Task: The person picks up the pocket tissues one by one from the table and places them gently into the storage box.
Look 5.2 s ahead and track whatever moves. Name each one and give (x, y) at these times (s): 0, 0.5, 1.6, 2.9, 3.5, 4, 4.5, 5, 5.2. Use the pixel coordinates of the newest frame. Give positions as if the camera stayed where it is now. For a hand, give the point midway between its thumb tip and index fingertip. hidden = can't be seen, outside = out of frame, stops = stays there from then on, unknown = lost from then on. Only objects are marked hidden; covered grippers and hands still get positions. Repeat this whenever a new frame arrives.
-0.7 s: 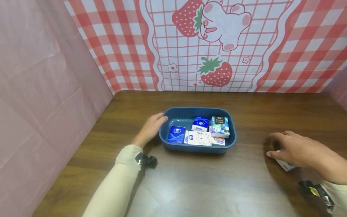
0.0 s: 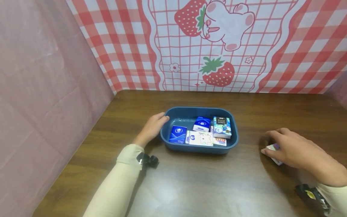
white and pink pocket tissue pack: (275, 153) (267, 147) (265, 144) (256, 140) (255, 134) (252, 131) (249, 126) (242, 122) (237, 121)
right hand: (267, 144) (262, 144) (265, 143) (257, 139) (256, 133) (253, 129) (250, 125) (243, 120) (238, 120)

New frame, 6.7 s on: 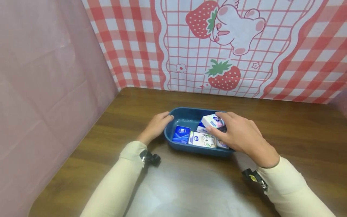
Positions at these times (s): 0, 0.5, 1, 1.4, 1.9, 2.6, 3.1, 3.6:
white and pink pocket tissue pack: (213, 122) (206, 120) (202, 121) (201, 122) (202, 121) (198, 122) (194, 121) hidden
right hand: (215, 121) (207, 120) (203, 121) stops

